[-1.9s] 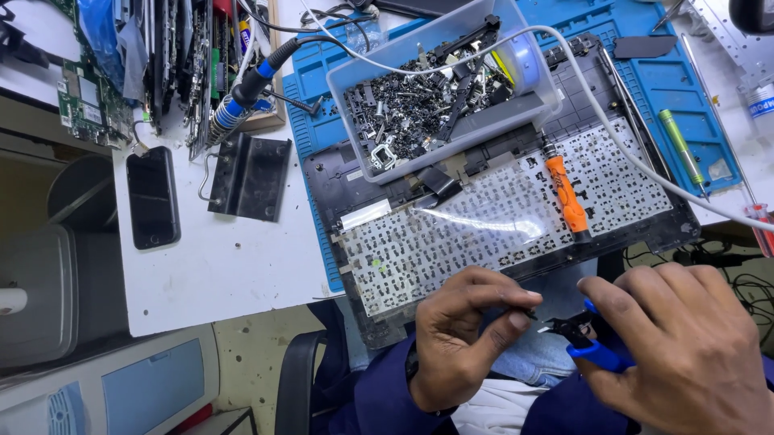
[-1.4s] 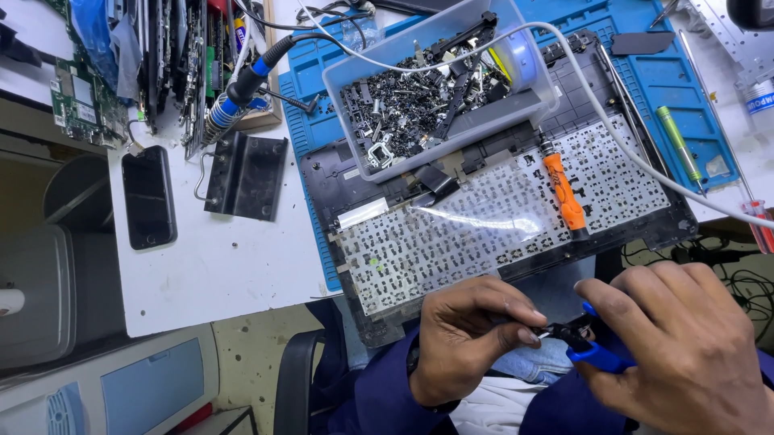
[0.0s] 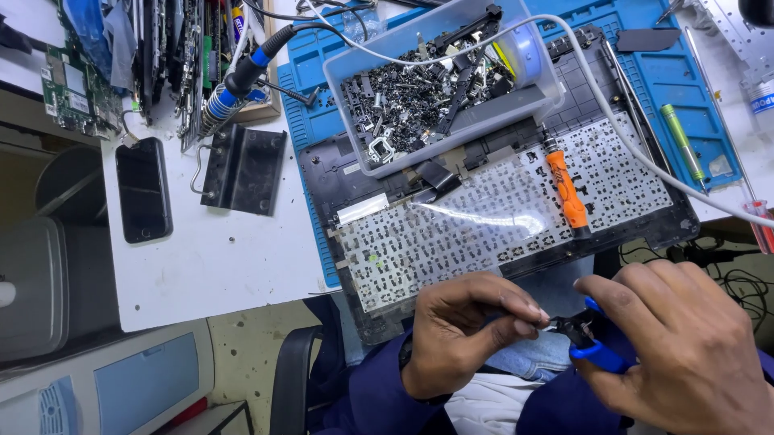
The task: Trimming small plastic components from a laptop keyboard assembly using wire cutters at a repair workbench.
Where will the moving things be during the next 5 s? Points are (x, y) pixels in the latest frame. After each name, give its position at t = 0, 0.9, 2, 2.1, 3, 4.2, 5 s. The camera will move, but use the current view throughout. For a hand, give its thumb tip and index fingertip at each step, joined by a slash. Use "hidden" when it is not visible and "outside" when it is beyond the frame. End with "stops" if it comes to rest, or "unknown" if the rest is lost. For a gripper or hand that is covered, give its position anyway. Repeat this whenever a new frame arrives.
right hand: (576, 347)/(586, 284) (581, 338)/(597, 300) (586, 342)/(602, 300) (583, 345)/(601, 301) (575, 349)/(595, 296) (599, 326)/(609, 297) (592, 328)/(623, 301)

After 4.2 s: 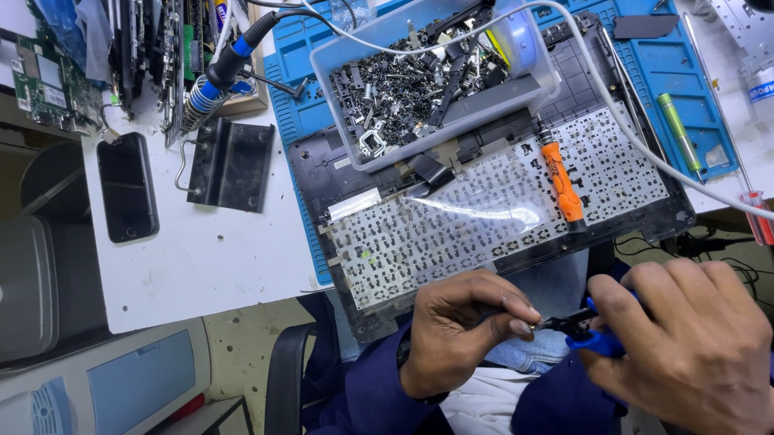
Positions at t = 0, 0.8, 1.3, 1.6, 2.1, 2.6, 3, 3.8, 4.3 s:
left hand: (530, 321)/(531, 314) (533, 318)/(531, 315) (534, 323)/(532, 319) (531, 320)/(528, 315) (533, 321)/(533, 318) (532, 318)/(533, 316) (529, 319)/(525, 312) (528, 319)/(531, 316) (516, 313)/(513, 303)
right hand: (594, 321)/(604, 291) (587, 324)/(618, 296) (603, 325)/(619, 299) (578, 329)/(618, 296) (585, 325)/(612, 297) (579, 330)/(616, 301) (569, 330)/(592, 281) (592, 327)/(583, 288) (566, 338)/(581, 274)

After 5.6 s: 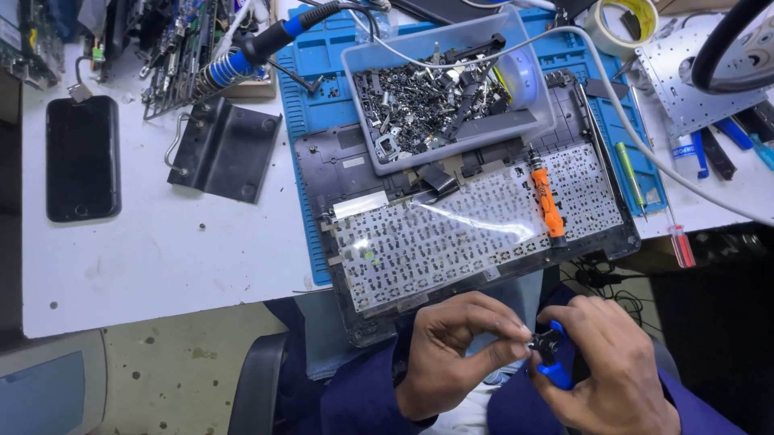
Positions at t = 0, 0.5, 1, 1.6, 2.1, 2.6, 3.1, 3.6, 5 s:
blue-handled wire cutters: (551, 354) (547, 348) (548, 356) (548, 359) (547, 357) (550, 356) (551, 360) (551, 356) (541, 337)
small black plastic piece: (531, 343) (525, 332) (522, 335) (523, 334) (526, 336) (528, 332) (525, 333) (525, 332) (502, 317)
left hand: (529, 346)/(521, 337) (524, 332)/(515, 327) (517, 330)/(475, 321) (520, 330)/(472, 326) (523, 332)/(472, 329) (524, 333)/(473, 331) (523, 331)/(473, 335) (520, 329)/(478, 329) (496, 315)/(445, 318)
right hand: (532, 352)/(544, 320) (531, 347)/(543, 317) (530, 359)/(535, 329) (545, 373)/(540, 332) (545, 376)/(540, 331) (544, 370)/(544, 332) (548, 379)/(545, 338) (551, 370)/(545, 338) (539, 358)/(536, 306)

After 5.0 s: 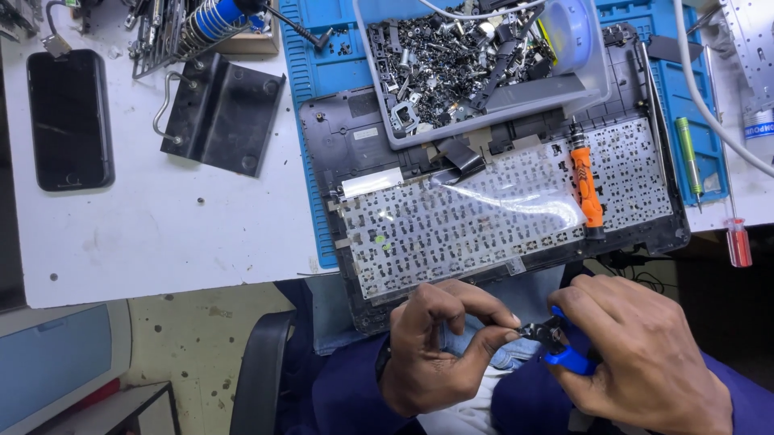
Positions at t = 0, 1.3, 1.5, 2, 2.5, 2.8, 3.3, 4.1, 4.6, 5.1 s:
small black plastic piece: (522, 331) (524, 330) (525, 329) (520, 321) (529, 321) hidden hidden (538, 322) stops
left hand: (515, 326)/(457, 327) (518, 323)/(462, 335) (518, 323)/(461, 334) (515, 319)/(460, 324) (525, 320)/(494, 316) (531, 327)/(528, 324) (530, 320)/(529, 305) (530, 323)/(477, 329) (528, 322)/(478, 332) (526, 322)/(479, 326)
right hand: (556, 361)/(558, 306) (570, 360)/(564, 316) (576, 353)/(568, 323) (580, 352)/(565, 303) (555, 359)/(565, 305) (555, 363)/(567, 306) (550, 354)/(561, 300) (554, 364)/(561, 306) (572, 350)/(562, 310) (551, 361)/(560, 304)

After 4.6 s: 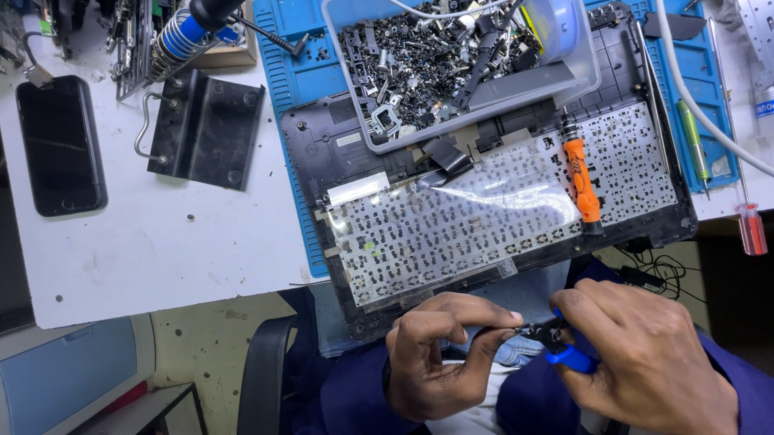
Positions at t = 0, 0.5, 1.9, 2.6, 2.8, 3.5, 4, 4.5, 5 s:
left hand: (512, 328)/(459, 342) (510, 329)/(460, 335) (509, 330)/(458, 357) (512, 331)/(463, 357) (510, 327)/(464, 351) (507, 330)/(471, 348) (506, 330)/(471, 357) (496, 336)/(472, 359) (505, 332)/(474, 357)
right hand: (571, 348)/(560, 308) (550, 360)/(557, 302) (572, 340)/(567, 305) (580, 344)/(569, 306) (572, 340)/(570, 297) (565, 351)/(563, 301) (572, 350)/(564, 304) stops

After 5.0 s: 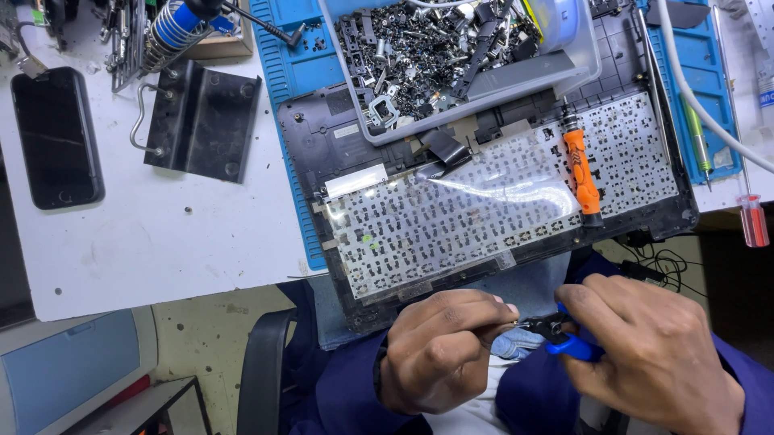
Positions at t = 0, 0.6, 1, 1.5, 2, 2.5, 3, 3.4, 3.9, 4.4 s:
small black plastic piece: (519, 323) (521, 335) (526, 341) stops
left hand: (506, 325)/(474, 351) (520, 333)/(513, 315) (522, 339)/(512, 327) (524, 345)/(515, 328) (526, 349)/(510, 332) (525, 349)/(513, 331) (524, 334)/(518, 327) (524, 333)/(520, 329) (521, 332)/(516, 331) (518, 327)/(518, 332)
right hand: (574, 342)/(567, 303) (555, 347)/(569, 299) (552, 346)/(570, 301) (553, 345)/(571, 303) (556, 345)/(570, 304) (554, 344)/(570, 302) (572, 340)/(567, 302) (571, 344)/(572, 302) (576, 341)/(569, 304) (575, 339)/(573, 308)

